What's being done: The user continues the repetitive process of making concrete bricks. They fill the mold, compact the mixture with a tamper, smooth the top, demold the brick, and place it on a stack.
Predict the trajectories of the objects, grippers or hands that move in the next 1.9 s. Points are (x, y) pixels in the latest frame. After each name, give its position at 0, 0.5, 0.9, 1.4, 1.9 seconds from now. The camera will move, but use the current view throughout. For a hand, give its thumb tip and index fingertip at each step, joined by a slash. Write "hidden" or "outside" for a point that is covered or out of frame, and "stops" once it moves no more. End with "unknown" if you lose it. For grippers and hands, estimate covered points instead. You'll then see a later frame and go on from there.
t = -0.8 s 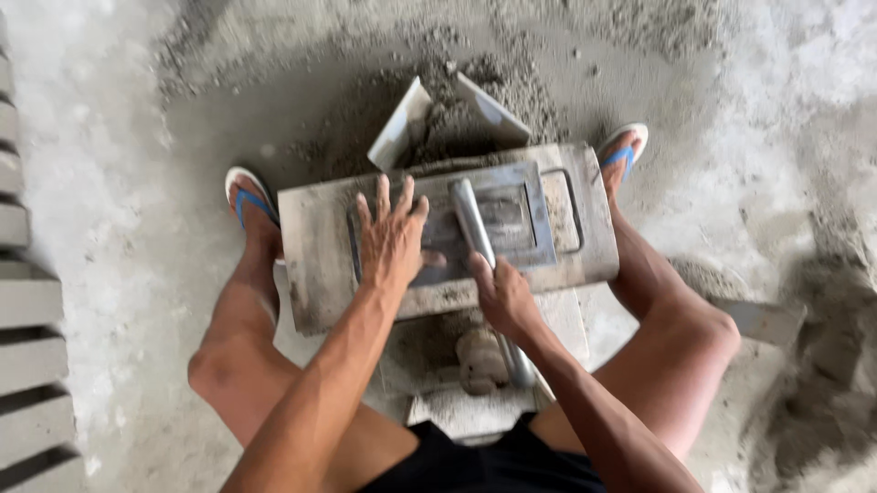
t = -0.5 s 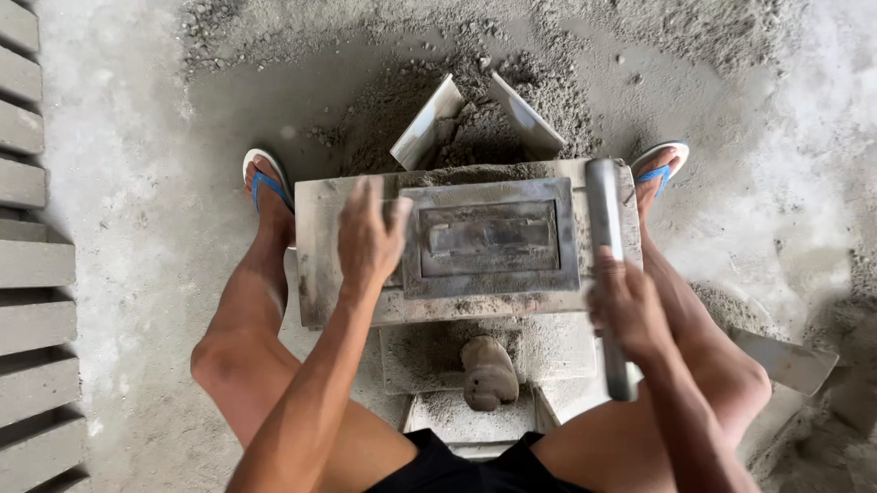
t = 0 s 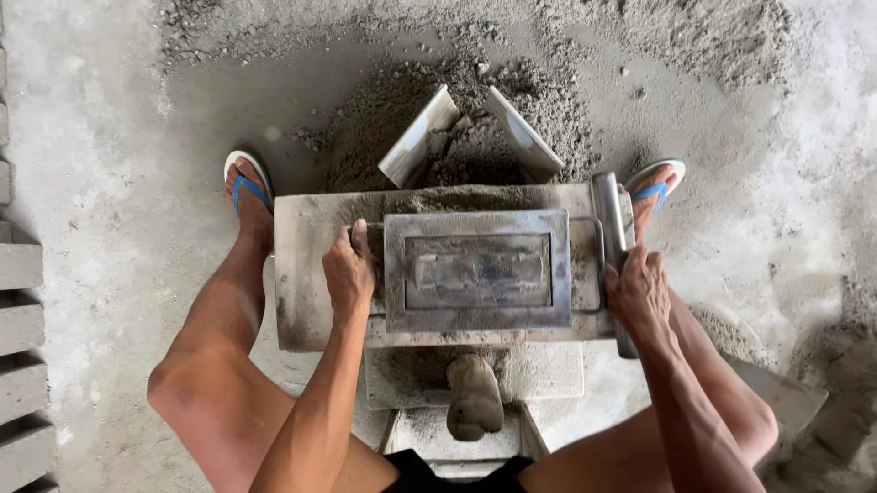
metal brick mold with handles: (477, 270) (479, 272) (480, 253) (501, 440) (487, 380)
rectangular metal press plate: (477, 271) (479, 274) (480, 256) (500, 445) (499, 479)
left hand: (357, 234)/(357, 242) (356, 250)/(368, 267) (400, 166)/(389, 178) (385, 385)/(382, 408) (394, 367)/(399, 376)
right hand: (607, 275)/(637, 257) (575, 203)/(569, 212) (605, 262)/(597, 271) (634, 402)/(626, 442) (575, 360)/(559, 370)

